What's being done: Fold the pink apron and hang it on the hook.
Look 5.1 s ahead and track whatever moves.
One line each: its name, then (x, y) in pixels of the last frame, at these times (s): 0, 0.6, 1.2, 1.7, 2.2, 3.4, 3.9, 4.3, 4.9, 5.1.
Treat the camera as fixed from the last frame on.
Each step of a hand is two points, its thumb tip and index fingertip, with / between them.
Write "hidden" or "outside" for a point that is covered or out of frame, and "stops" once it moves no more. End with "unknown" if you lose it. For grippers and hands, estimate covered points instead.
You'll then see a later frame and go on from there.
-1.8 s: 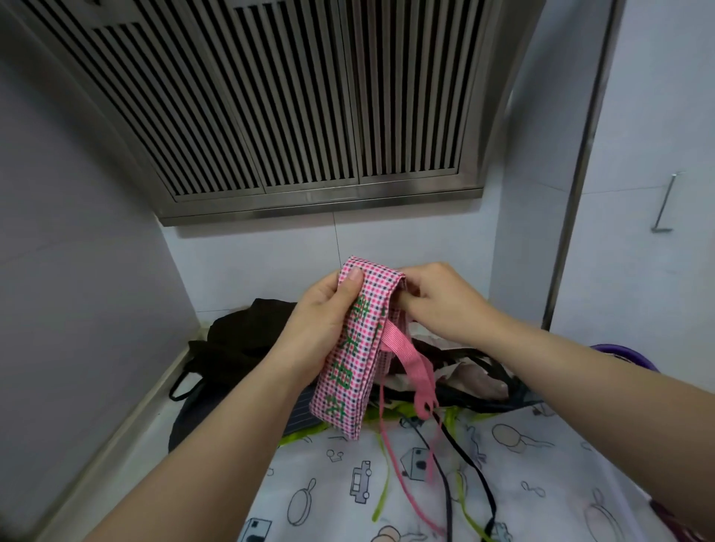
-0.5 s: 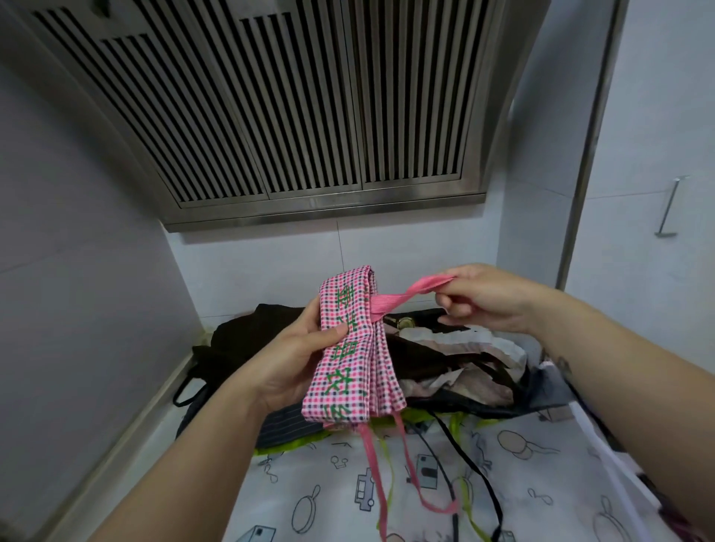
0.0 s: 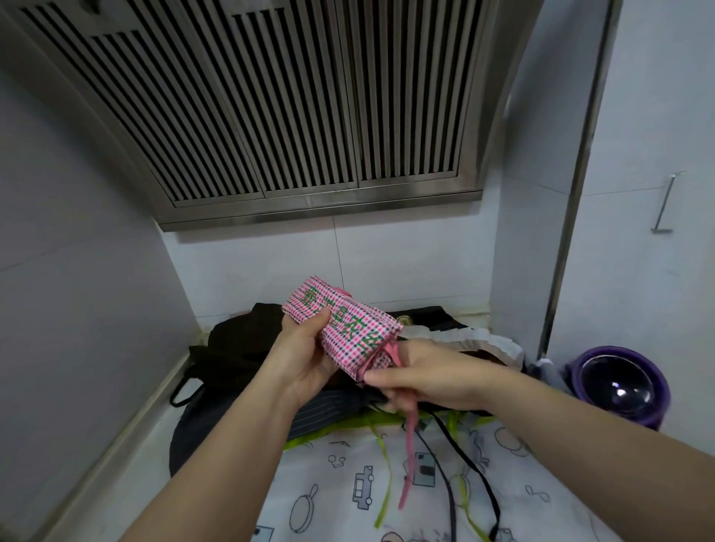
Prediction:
pink checkered apron: (345, 327) (336, 325) (350, 336) (350, 328) (354, 336) (363, 303) (375, 344) (423, 382) (360, 307) (370, 312)
left hand: (335, 312)/(327, 294) (342, 335)/(335, 283) (350, 366)/(357, 278) (346, 332)/(333, 264) (351, 339)/(339, 269) (347, 309)/(359, 306) (371, 332)/(359, 325) (397, 365)/(407, 360) (348, 312)/(358, 317) (365, 313)/(361, 324)
right hand: (362, 376)/(369, 382) (395, 302)/(402, 332) (395, 322)/(409, 340) (398, 325)/(432, 343) (401, 308)/(430, 326) (378, 330)/(403, 366) (377, 313)/(403, 341) (399, 315)/(423, 340) (391, 332)/(388, 356) (376, 322)/(369, 348)

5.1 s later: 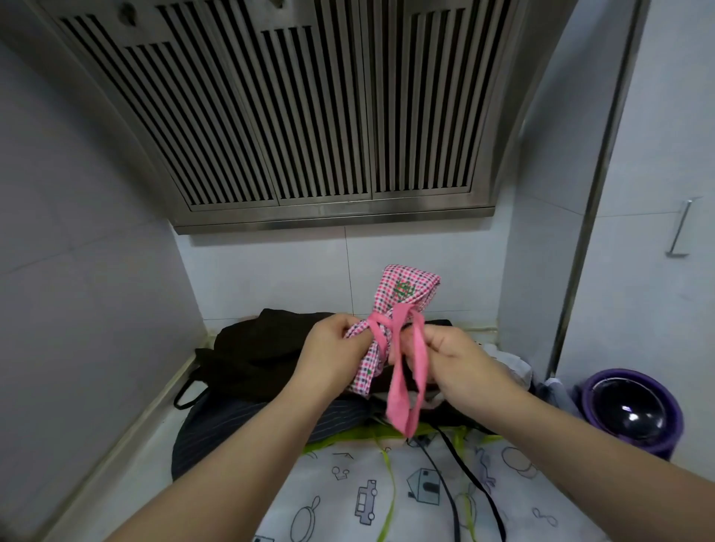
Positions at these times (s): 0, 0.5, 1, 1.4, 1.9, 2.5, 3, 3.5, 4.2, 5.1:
pink checkered apron: (385, 324) (380, 336) (378, 418) (369, 427) (379, 368) (390, 351) (394, 318) (396, 315) (386, 328) (379, 314)
left hand: (378, 325)/(374, 335) (390, 337)/(393, 352) (397, 405)/(406, 442) (380, 412)/(393, 435) (381, 369)/(364, 367) (390, 362)/(393, 342) (394, 337)/(391, 304) (401, 338)/(395, 303) (389, 354)/(385, 313) (364, 338)/(373, 299)
right hand: (392, 335)/(385, 361) (402, 327)/(380, 330) (382, 366)/(385, 403) (402, 379)/(389, 395) (366, 375)/(373, 381) (388, 360)/(382, 354) (386, 332)/(401, 314) (405, 319)/(408, 303) (392, 321)/(407, 320) (387, 314)/(400, 299)

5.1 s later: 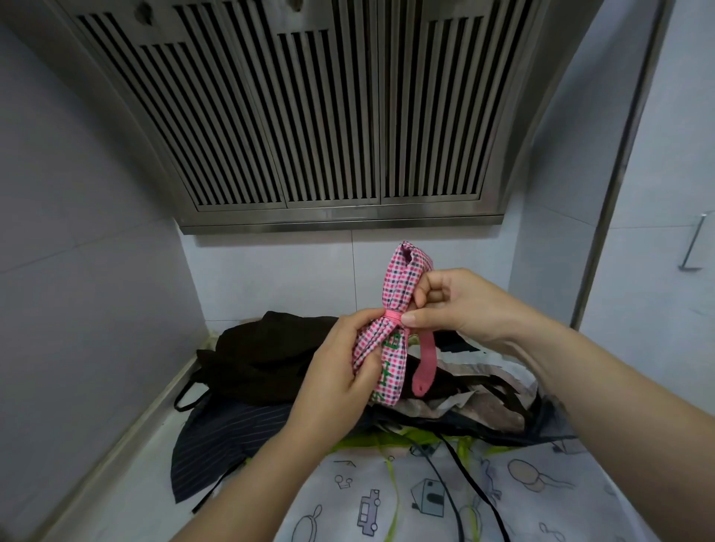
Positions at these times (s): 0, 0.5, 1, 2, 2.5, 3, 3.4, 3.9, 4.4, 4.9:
pink checkered apron: (393, 322) (388, 311) (393, 317) (390, 335) (391, 304) (479, 220) (602, 168) outside outside outside
left hand: (377, 346)/(388, 307) (374, 329)/(377, 294) (402, 325)/(396, 297) (413, 297)/(421, 307) (392, 261)/(409, 274) (496, 184)/(500, 177) (605, 142)/(619, 127) outside outside outside/(713, 242)
right hand: (401, 322)/(416, 308) (399, 299)/(402, 285) (416, 289)/(412, 273) (417, 324)/(404, 320) (450, 281)/(457, 315) (629, 179)/(635, 202) outside outside outside outside

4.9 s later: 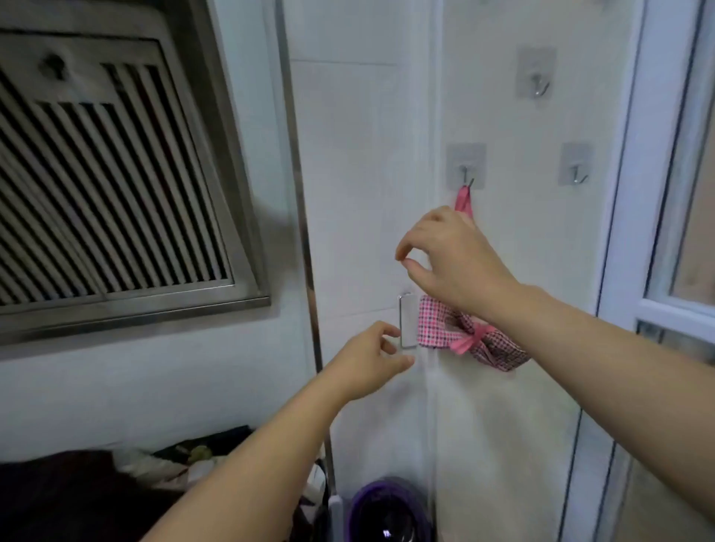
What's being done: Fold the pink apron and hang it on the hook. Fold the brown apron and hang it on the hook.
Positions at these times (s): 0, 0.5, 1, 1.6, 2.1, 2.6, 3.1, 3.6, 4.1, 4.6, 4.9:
dark brown apron: (67, 497) (67, 497) (67, 497) outside outside hidden hidden hidden hidden hidden hidden
left hand: (415, 352)/(402, 330) outside outside outside outside outside outside outside outside outside outside
right hand: (408, 259)/(401, 258) outside outside (111, 540)/(109, 541) outside outside outside outside (59, 370)/(54, 370) (20, 317)/(37, 334) (13, 330)/(12, 335)

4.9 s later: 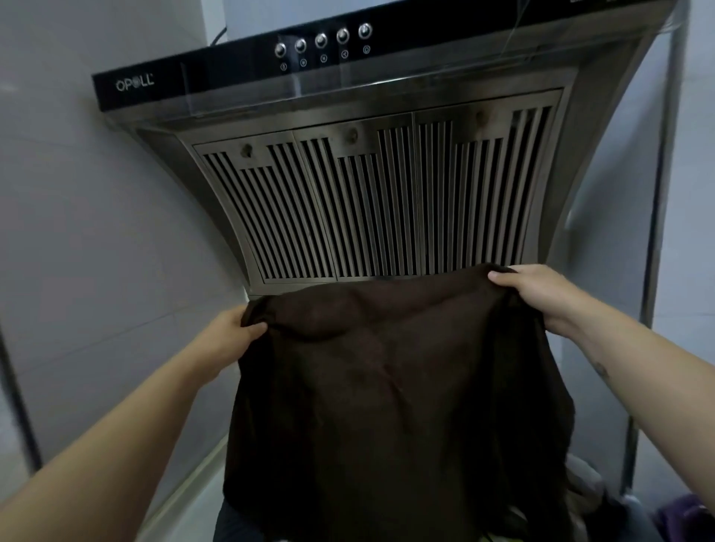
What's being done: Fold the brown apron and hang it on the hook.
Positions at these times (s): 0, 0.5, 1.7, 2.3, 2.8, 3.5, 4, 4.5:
dark brown apron: (397, 408) (386, 458) (374, 475) (341, 465) (397, 449) (414, 436) (360, 314) (393, 487)
left hand: (265, 323)/(276, 312) (414, 352)/(400, 322) (314, 354)/(332, 372) (279, 306)/(304, 317) (246, 362)/(243, 380) (253, 309)/(267, 307) (226, 261)/(231, 236) (258, 394)/(266, 400)
right hand: (489, 277)/(477, 281) (382, 322)/(365, 308) (393, 371)/(395, 353) (399, 459)/(390, 423) (451, 329)/(465, 330) (502, 341)/(507, 341) (522, 243)/(503, 217) (492, 361)/(489, 358)

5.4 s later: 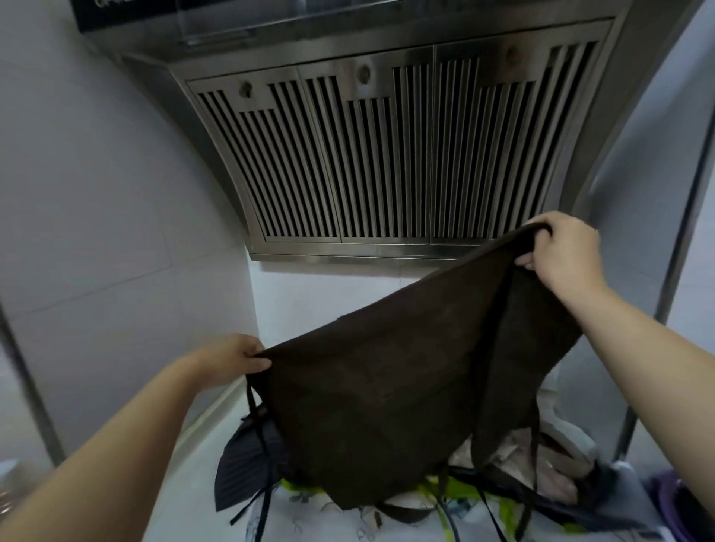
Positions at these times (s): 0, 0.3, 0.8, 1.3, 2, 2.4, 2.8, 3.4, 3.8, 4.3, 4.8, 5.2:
dark brown apron: (413, 374) (420, 388) (424, 379) (422, 380) (383, 293) (392, 416) (388, 499) outside outside (402, 538) (395, 516) (387, 509)
left hand: (267, 359)/(260, 366) (293, 392)/(280, 385) (242, 336)/(267, 326) (263, 316)/(262, 320) (227, 249)/(239, 244) (222, 438)/(233, 427) outside outside/(333, 498) outside/(356, 512) (335, 445)/(345, 449) (351, 443)/(354, 450) (324, 406)/(319, 402)
right hand: (549, 224)/(523, 222) (565, 225)/(538, 221) (563, 249)/(546, 243) (552, 246)/(543, 239) (525, 245)/(516, 234) (516, 437)/(507, 422) (554, 537)/(553, 531) (430, 480)/(424, 472) (449, 487)/(443, 478) (408, 427)/(418, 397) (408, 418)/(411, 418) (409, 420)/(418, 419)

